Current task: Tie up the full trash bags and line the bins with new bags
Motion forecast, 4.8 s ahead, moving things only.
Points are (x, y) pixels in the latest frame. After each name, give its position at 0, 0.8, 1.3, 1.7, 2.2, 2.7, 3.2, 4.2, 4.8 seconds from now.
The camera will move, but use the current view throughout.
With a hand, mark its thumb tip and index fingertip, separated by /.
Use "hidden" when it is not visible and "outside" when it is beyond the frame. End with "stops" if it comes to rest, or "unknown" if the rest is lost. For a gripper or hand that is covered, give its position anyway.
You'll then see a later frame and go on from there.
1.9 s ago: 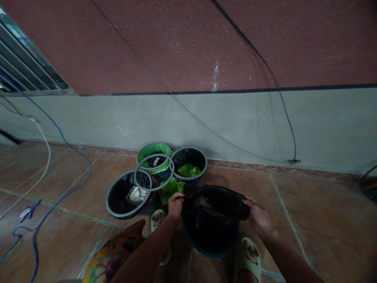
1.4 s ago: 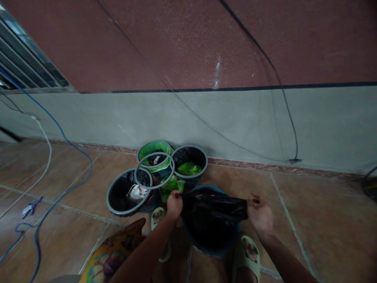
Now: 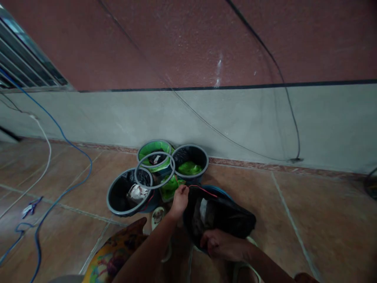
black trash bag with red drawstring: (218, 219) (213, 226) (216, 223) (219, 230) (218, 229) (216, 228) (214, 226) (215, 229) (213, 222)
left hand: (188, 188)/(189, 192) (201, 202)/(204, 205) (205, 198)/(209, 185) (225, 208)/(227, 214) (220, 188)/(220, 198) (232, 211)/(233, 218) (219, 190)/(219, 199) (221, 197)/(226, 193) (192, 192)/(190, 194)
right hand: (215, 262)/(203, 252) (218, 206)/(217, 210) (226, 203)/(221, 209) (235, 192)/(226, 197) (235, 197)/(226, 196) (232, 182)/(226, 181) (218, 197)/(223, 206) (218, 194)/(218, 199) (243, 217)/(252, 223)

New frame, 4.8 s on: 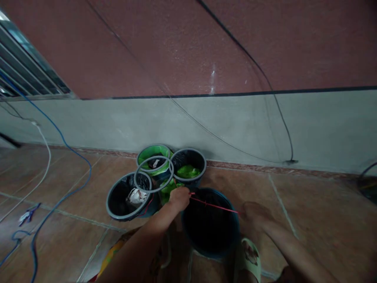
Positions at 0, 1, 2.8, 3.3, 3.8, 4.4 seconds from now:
left hand: (190, 194)/(188, 197) (215, 207)/(217, 214) (212, 197)/(214, 203) (206, 199)/(210, 204) (200, 219)/(203, 197) (209, 205)/(211, 210)
right hand: (239, 218)/(247, 224) (218, 211)/(208, 199) unknown

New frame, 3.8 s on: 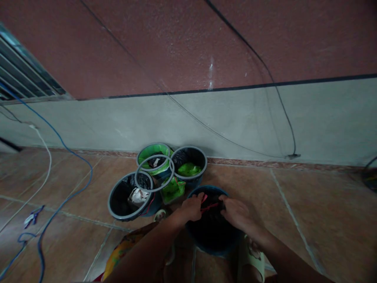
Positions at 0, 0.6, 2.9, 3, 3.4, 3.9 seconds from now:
black trash bag with red drawstring: (213, 224) (213, 226) (248, 196) (249, 196) (251, 196) (260, 196)
left hand: (202, 217)/(205, 195) (211, 203)/(212, 208) (227, 204)/(224, 189) (227, 204)/(224, 189) (227, 205)/(224, 191) (224, 202)/(222, 189)
right hand: (224, 211)/(219, 199) (213, 219)/(213, 197) (255, 175)/(259, 169) (256, 175)/(260, 169) (259, 175)/(262, 170) (259, 173)/(261, 172)

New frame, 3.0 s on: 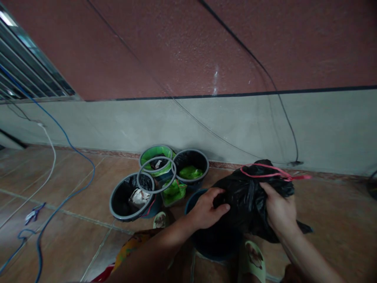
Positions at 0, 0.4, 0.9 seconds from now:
black trash bag with red drawstring: (252, 200) (253, 201) (262, 201)

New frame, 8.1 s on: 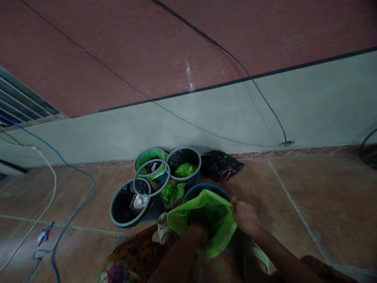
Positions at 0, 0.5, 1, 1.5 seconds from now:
green plastic bin liner: (203, 220) (205, 219) (211, 219) (211, 219)
right hand: (234, 206)/(231, 206) (228, 203)/(228, 205) (232, 202)/(230, 199) (232, 205)/(233, 199)

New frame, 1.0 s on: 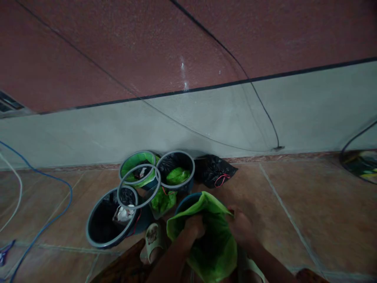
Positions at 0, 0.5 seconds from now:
left hand: (207, 223)/(207, 219) (188, 201)/(188, 193)

